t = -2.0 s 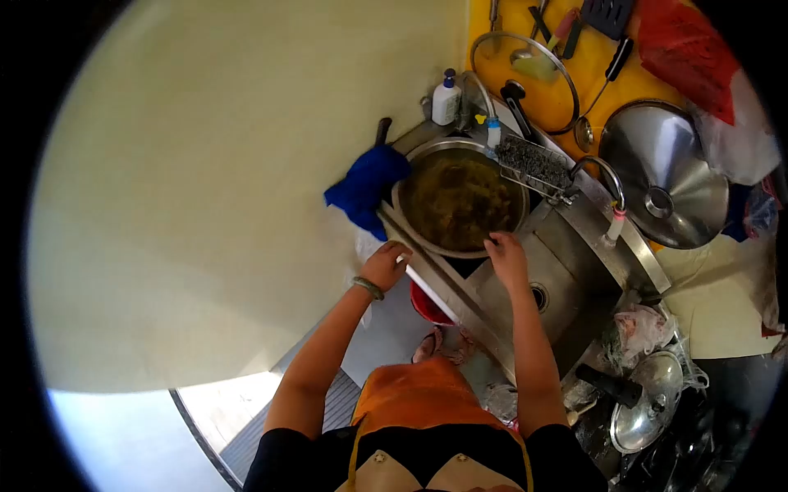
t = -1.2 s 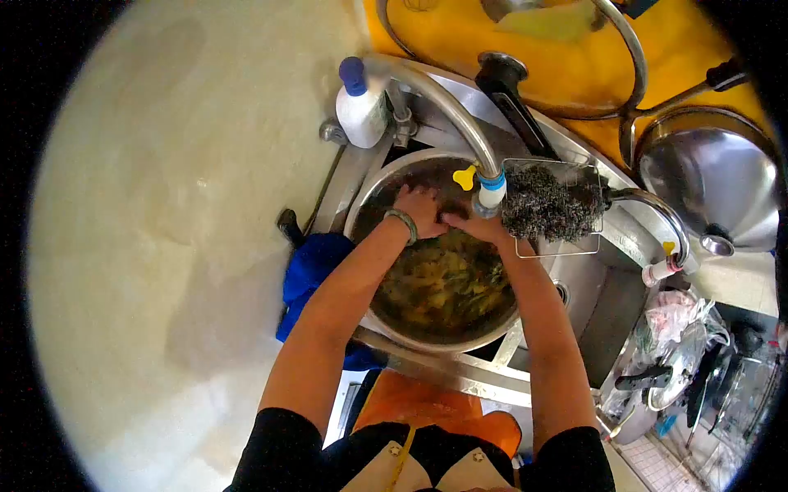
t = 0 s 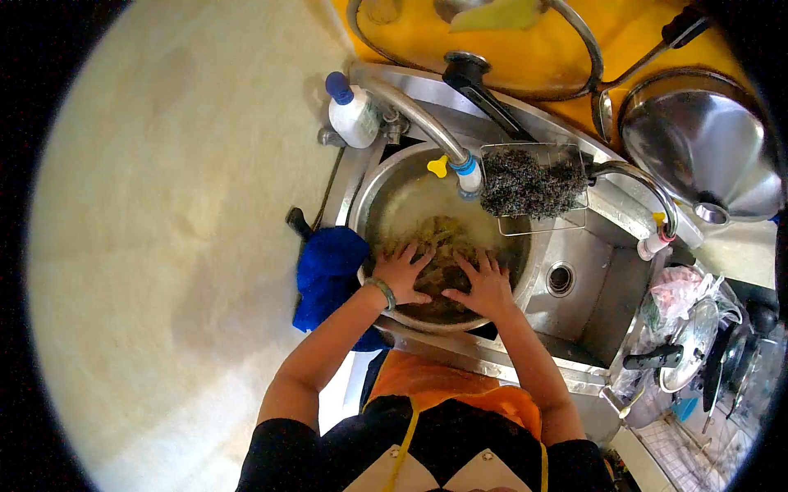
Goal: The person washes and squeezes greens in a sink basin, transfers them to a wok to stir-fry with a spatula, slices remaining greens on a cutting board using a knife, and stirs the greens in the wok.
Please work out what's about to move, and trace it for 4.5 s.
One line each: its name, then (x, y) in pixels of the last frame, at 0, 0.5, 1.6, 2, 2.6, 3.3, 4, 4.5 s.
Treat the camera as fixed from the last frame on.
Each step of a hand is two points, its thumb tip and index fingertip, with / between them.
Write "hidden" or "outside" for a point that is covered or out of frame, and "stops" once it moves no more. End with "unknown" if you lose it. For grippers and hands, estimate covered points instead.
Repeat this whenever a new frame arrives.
large steel basin: (441, 237) (444, 242) (463, 292) (524, 320) (583, 299) stops
bunch of pickled greens: (440, 262) (604, 316) stops
left hand: (426, 293)/(432, 249) (364, 204)/(360, 187) (361, 248)/(358, 246) (443, 305)/(440, 300) (529, 269)/(523, 266) (532, 274)/(520, 268) (532, 273)/(519, 262) (542, 271)/(533, 251)
right hand: (447, 294)/(460, 253) (524, 276)/(535, 275) (576, 310)/(571, 313) (623, 328)/(617, 329) (658, 312)/(653, 315) (656, 306)/(654, 305) (658, 298)/(654, 308) (664, 297)/(657, 297)

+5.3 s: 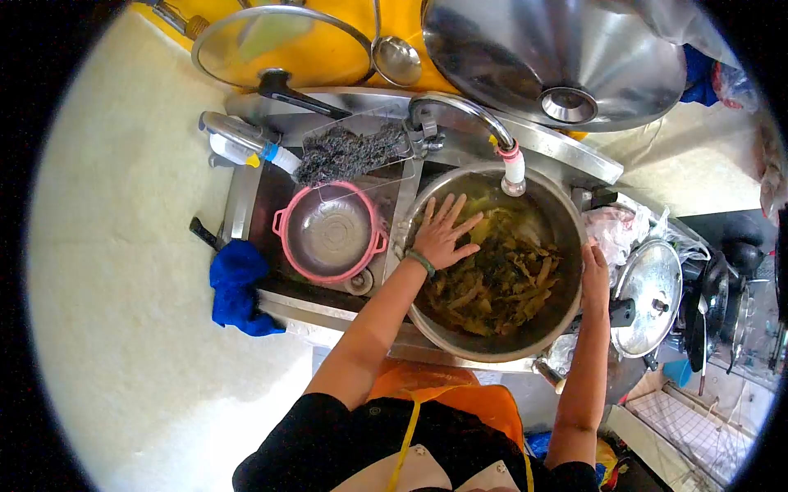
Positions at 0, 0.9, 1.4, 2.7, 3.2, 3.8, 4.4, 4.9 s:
large steel basin: (495, 261) (500, 262) (501, 261) (497, 256) (490, 252) (486, 247) stops
left hand: (478, 248)/(481, 215) (479, 250)/(480, 216) (476, 251)/(479, 216) (476, 247)/(477, 209) (472, 244)/(472, 205) stops
right hand: (586, 246)/(580, 244) (591, 245)/(586, 245) (593, 241)/(594, 242) (601, 225)/(593, 234) (590, 211)/(586, 217) (584, 199)/(583, 202) (579, 190)/(577, 201) (588, 195)/(589, 206)

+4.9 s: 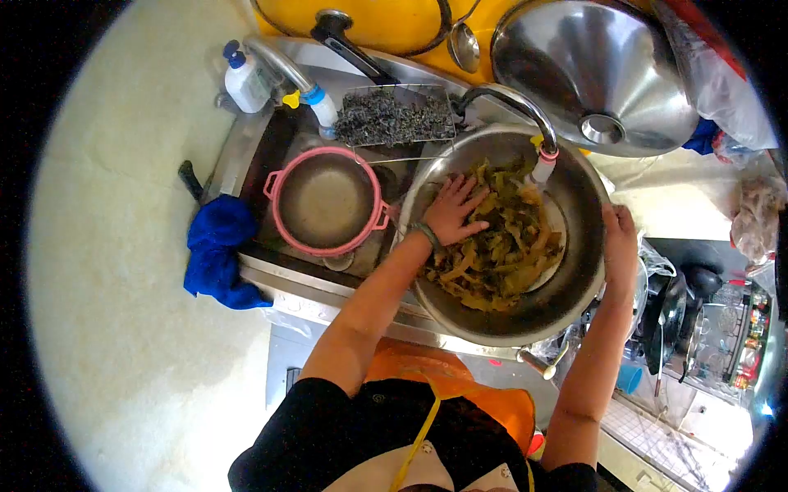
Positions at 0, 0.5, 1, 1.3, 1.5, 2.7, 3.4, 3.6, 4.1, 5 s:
large steel basin: (505, 234) (478, 248) stops
bunch of pickled greens: hidden hidden hidden hidden hidden (483, 218) (519, 217) (524, 224) (496, 215) (513, 216)
left hand: (486, 225)/(487, 190) (469, 233)/(469, 208) (464, 234)/(464, 208) (467, 248)/(458, 211) (470, 249)/(462, 209) (481, 191)/(478, 189) (510, 213)/(502, 197) (513, 208)/(511, 200) (484, 218)/(481, 198) (508, 196)/(514, 201)
right hand: (608, 203)/(604, 213) (557, 249)/(562, 245) (489, 182)/(502, 161) (463, 150)/(466, 135) (470, 202)/(468, 189) (501, 203)/(503, 194) (538, 213)/(527, 209) (544, 214)/(534, 204) (511, 219)/(520, 214) (545, 210)/(530, 207)

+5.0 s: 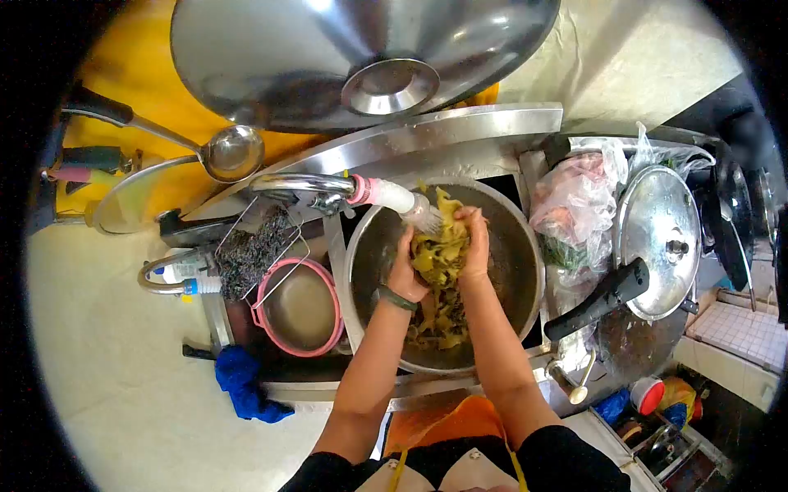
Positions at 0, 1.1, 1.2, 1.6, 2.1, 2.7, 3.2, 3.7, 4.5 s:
bunch of pickled greens: (440, 244) (441, 250) (435, 251) (441, 253) (442, 256) (433, 275) (426, 299) (628, 378) (741, 239)
left hand: (416, 228)/(437, 221) (425, 219)/(450, 219) (417, 218)/(444, 217) (422, 228)/(446, 227) (428, 237)/(450, 235) (426, 254)/(446, 253) (397, 300)/(419, 294) (567, 250)/(607, 232) (743, 225)/(742, 210)
right hand: (474, 210)/(459, 215) (443, 242)/(444, 226) (440, 245)/(441, 230) (416, 276)/(428, 254) (431, 266)/(443, 259) (424, 288)/(432, 273) (430, 342)/(433, 326) (665, 467)/(681, 451) (764, 278)/(766, 264)

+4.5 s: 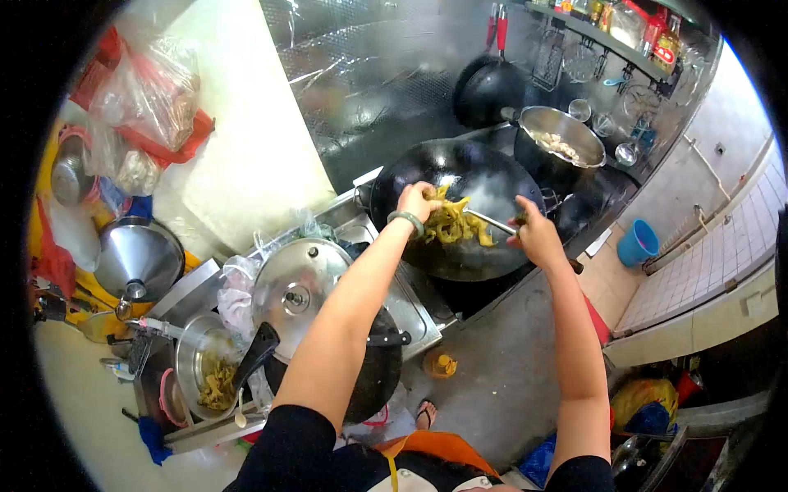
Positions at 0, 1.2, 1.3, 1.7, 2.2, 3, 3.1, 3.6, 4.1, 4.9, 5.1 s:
metal spatula with wooden handle: (505, 228) (526, 234) (515, 249) (465, 237) (463, 261) (492, 248) (466, 259) (496, 260) stops
left hand: (441, 205)/(432, 191) (271, 286)/(273, 279) (246, 304)/(248, 297) (208, 335)/(208, 327) (185, 357)/(186, 354) (195, 381)/(196, 378) (202, 371)/(203, 368) (226, 362)/(226, 359) (251, 350)/(248, 348) (221, 405)/(217, 405) (212, 418)/(212, 419)
right hand: (524, 224)/(517, 206) (572, 274)/(565, 248) (568, 287)/(560, 260) (485, 281)/(492, 258) (476, 320)/(484, 292) (508, 298)/(511, 272) (476, 302)/(481, 276) (528, 303)/(524, 277) (545, 262)/(548, 268) (525, 307)/(529, 308) (548, 340)/(548, 347)

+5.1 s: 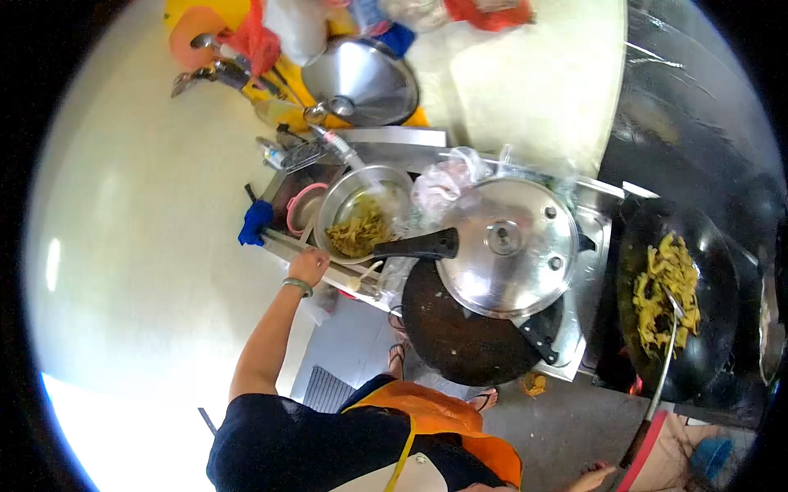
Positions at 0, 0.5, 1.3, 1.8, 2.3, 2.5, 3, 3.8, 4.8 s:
bunch of pickled greens: (358, 229) (358, 229) (376, 247) (376, 250) (369, 255) (364, 250) (367, 221) (347, 216) (360, 226)
left hand: (326, 261)/(325, 260) (350, 197)/(359, 193) (375, 199)/(382, 199) (380, 215)/(389, 216) (353, 233)/(364, 227) (352, 231)/(361, 226) (351, 199)/(355, 202) (336, 189)/(350, 189) (356, 204)/(367, 209)
right hand: (610, 463)/(602, 466) (416, 274)/(420, 282) (375, 201)/(387, 194) (366, 211)/(391, 207) (353, 230)/(378, 230) (345, 207)/(356, 224) (355, 200)/(360, 205) (312, 204)/(311, 194) (325, 195)/(329, 194)

